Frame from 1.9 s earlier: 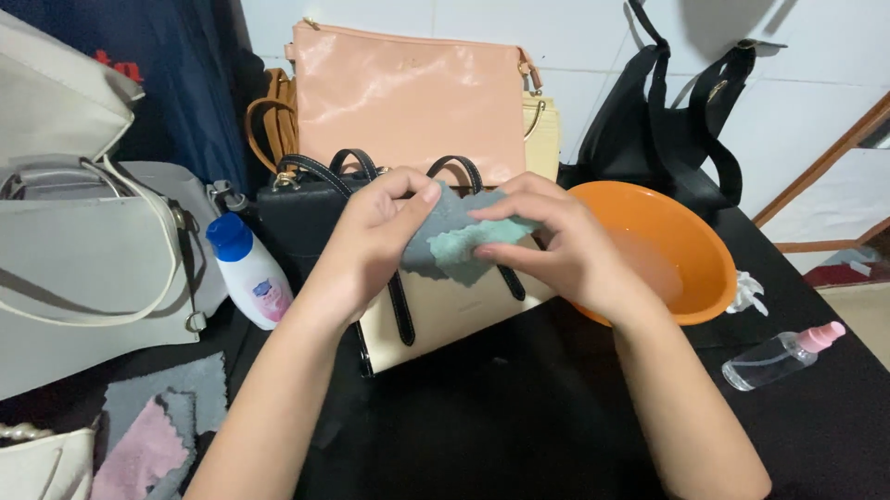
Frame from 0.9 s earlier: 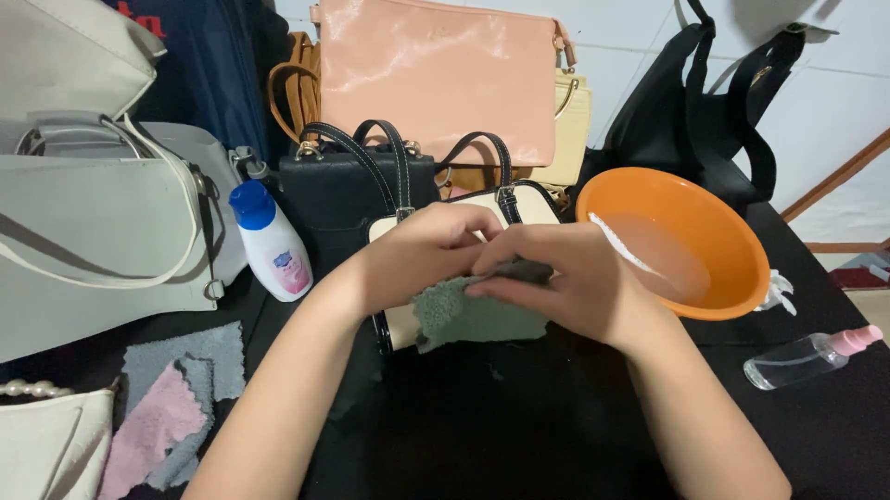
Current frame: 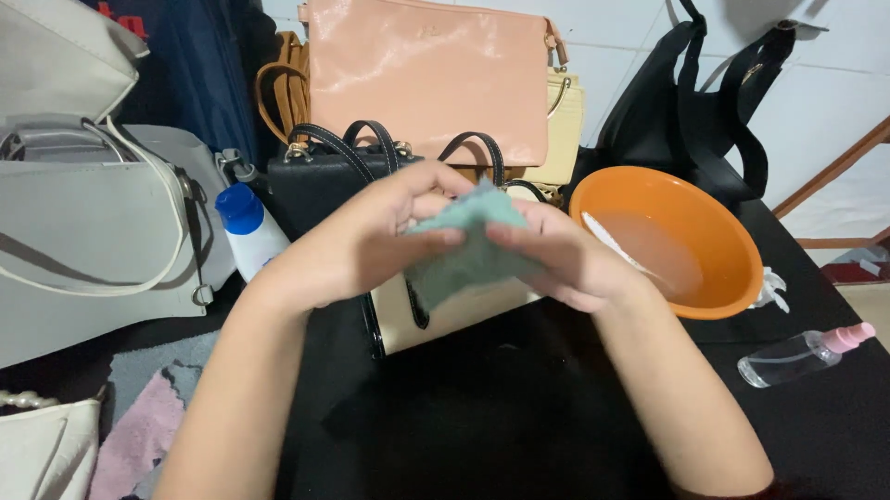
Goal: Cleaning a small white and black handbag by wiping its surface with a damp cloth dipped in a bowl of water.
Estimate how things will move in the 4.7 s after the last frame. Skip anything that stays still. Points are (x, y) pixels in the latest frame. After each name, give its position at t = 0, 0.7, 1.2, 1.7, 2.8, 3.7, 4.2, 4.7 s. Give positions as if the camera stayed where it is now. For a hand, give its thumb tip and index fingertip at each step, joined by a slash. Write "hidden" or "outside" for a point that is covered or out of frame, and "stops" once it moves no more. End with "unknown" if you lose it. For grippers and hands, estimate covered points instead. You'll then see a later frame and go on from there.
green and gray cleaning cloth: (470, 247) (436, 219) (437, 248) (480, 339) (458, 314) (531, 248) (455, 245) (574, 344)
left hand: (467, 237)/(479, 220) (382, 214)/(394, 206) (395, 181)/(401, 214) (378, 180)/(395, 216) (391, 190)/(377, 221) (383, 187)/(384, 212) (381, 184)/(373, 210) (379, 187)/(376, 213)
right hand: (492, 229)/(461, 228) (459, 250)/(418, 228) (467, 283)/(417, 268) (522, 324)/(470, 346) (487, 353)/(438, 332) (578, 210)/(533, 206) (479, 275)/(438, 254) (581, 294)/(553, 297)

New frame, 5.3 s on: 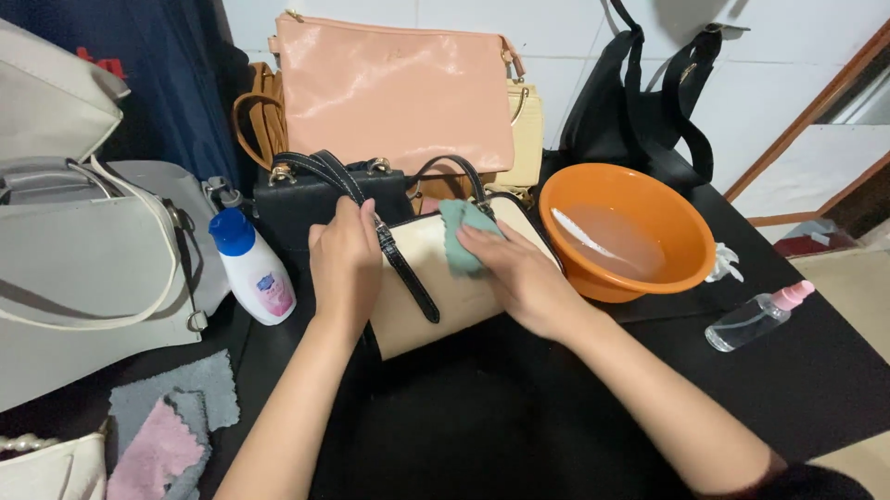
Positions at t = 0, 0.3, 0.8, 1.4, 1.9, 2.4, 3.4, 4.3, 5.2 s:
green and gray cleaning cloth: (470, 236) (507, 287) (560, 156) (548, 289) (572, 240) (523, 242) (567, 268) (538, 271) (392, 295)
left hand: (369, 203)/(366, 232) (362, 203)/(361, 231) (402, 213)/(370, 228) (408, 234)/(372, 238) (404, 236)/(371, 234) (399, 233)/(367, 240) (397, 231)/(371, 244) (410, 225)/(372, 238) (341, 198)/(373, 214)
right hand: (496, 270)/(460, 234) (535, 315)/(499, 294) (589, 191)/(562, 144) (561, 326)/(524, 300) (602, 221)/(587, 206) (537, 278)/(506, 252) (583, 234)/(558, 230) (556, 301)/(529, 285) (416, 315)/(372, 303)

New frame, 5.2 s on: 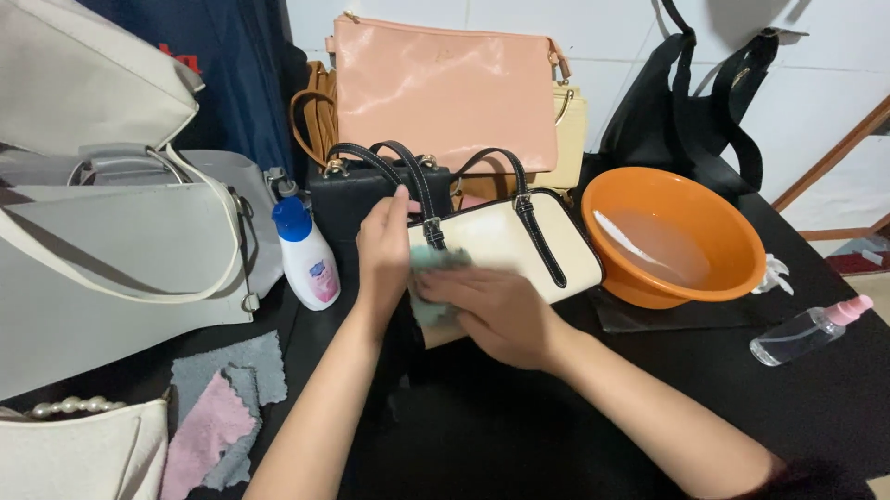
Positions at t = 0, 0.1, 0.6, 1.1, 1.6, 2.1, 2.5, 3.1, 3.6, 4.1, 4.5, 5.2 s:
green and gray cleaning cloth: (437, 283) (453, 308) (413, 218) (476, 345) (420, 246) (420, 312) (465, 343) (394, 231) (419, 322) (550, 309) (527, 306) (520, 294)
left hand: (392, 189)/(419, 206) (387, 187)/(418, 204) (365, 190)/(414, 205) (409, 194)/(425, 210) (391, 191)/(417, 206) (416, 214)/(422, 223) (415, 195)/(417, 193) (376, 161)/(392, 199) (464, 226)/(423, 224) (471, 244)/(428, 232) (474, 242)/(429, 237) (466, 242)/(429, 242)
right hand: (459, 303)/(417, 289) (477, 306)/(447, 304) (419, 263)/(401, 249) (524, 347)/(477, 355) (440, 285)/(410, 259) (433, 371)/(412, 362) (494, 335)/(462, 346) (414, 271)/(384, 250) (462, 362)/(435, 357) (581, 331)/(554, 323) (542, 330)/(514, 317) (519, 334)/(496, 331)

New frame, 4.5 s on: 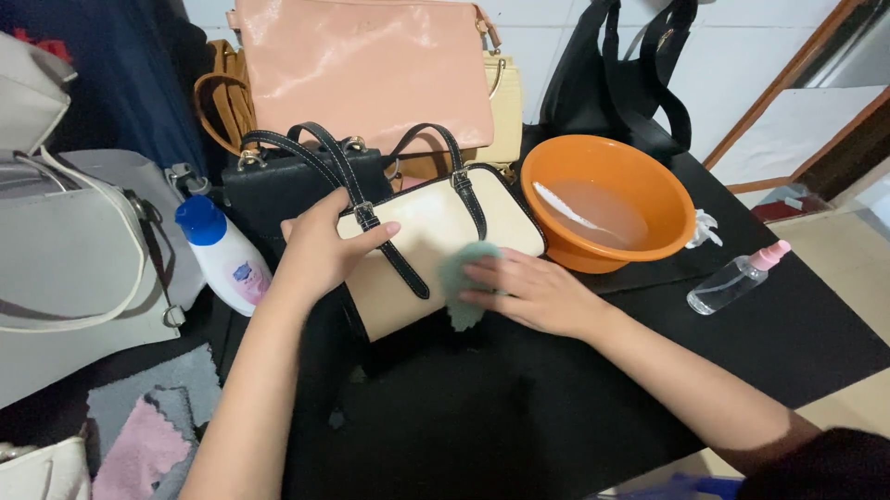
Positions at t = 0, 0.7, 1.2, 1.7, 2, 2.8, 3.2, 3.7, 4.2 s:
green and gray cleaning cloth: (471, 282) (462, 270) (456, 169) (398, 251) (468, 273) (477, 159) (553, 267) (552, 286) (426, 234)
left hand: (410, 221)/(364, 221) (403, 222)/(365, 226) (383, 209)/(350, 225) (354, 194)/(348, 223) (351, 192)/(349, 222) (352, 192)/(348, 220) (353, 193)/(348, 222) (353, 193)/(351, 222) (346, 190)/(353, 224)
right hand: (488, 303)/(459, 294) (463, 310)/(441, 311) (472, 192)/(448, 154) (426, 260)/(386, 266) (499, 259)/(454, 264) (517, 163)/(480, 143) (542, 212)/(548, 239) (536, 222)/(501, 237) (435, 260)/(411, 246)

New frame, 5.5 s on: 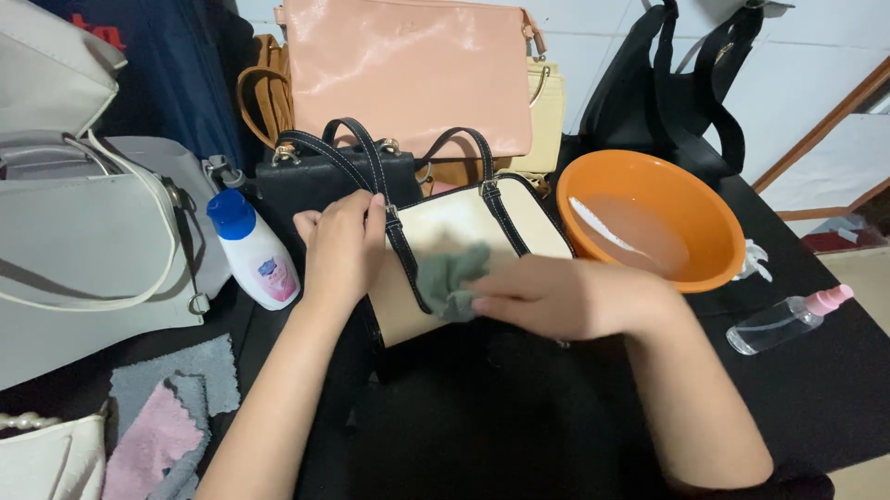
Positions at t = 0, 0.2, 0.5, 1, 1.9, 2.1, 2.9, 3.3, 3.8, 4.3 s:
green and gray cleaning cloth: (453, 282) (471, 282) (482, 213) (459, 231) (421, 251) (426, 256) (489, 329) (531, 164) (401, 253) (503, 303)
left hand: (378, 197)/(380, 219) (368, 183)/(366, 186) (452, 223)/(444, 236) (409, 235)/(413, 225) (372, 181)/(395, 192) (383, 186)/(400, 189) (371, 188)/(396, 204) (375, 184)/(401, 192) (356, 175)/(402, 193) (392, 192)/(409, 201)
right hand: (473, 289)/(476, 328) (484, 229)/(464, 251) (473, 220)/(463, 173) (492, 181)/(478, 188) (414, 266)/(399, 223) (423, 269)/(408, 237) (510, 329)/(482, 327) (539, 193)/(527, 178) (394, 294)/(379, 267) (491, 265)/(499, 290)

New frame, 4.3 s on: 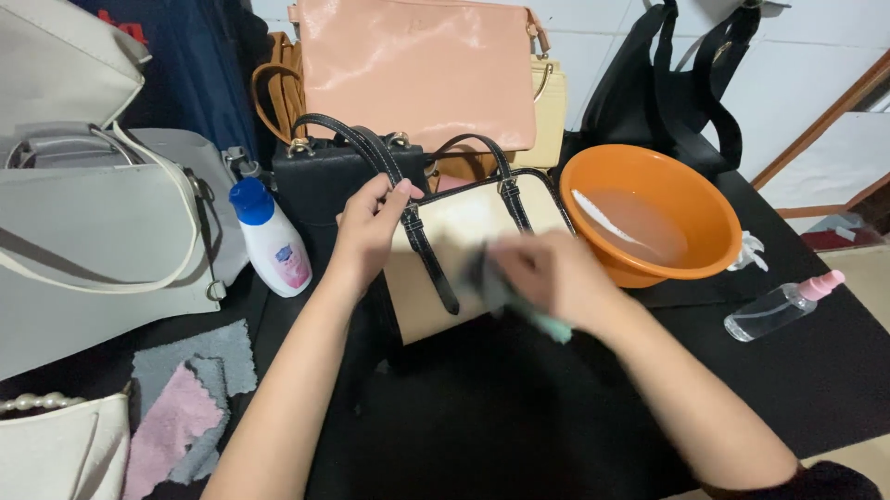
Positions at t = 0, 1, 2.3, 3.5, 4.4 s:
green and gray cleaning cloth: (509, 289) (517, 325) (469, 186) (535, 215) (574, 287)
left hand: (402, 182)/(418, 192) (395, 176)/(400, 199) (426, 213)/(405, 207) stops
right hand: (497, 252)/(505, 277) (529, 301)/(497, 311) (503, 202)/(475, 173) (546, 237)/(539, 186) (578, 259)/(563, 285)

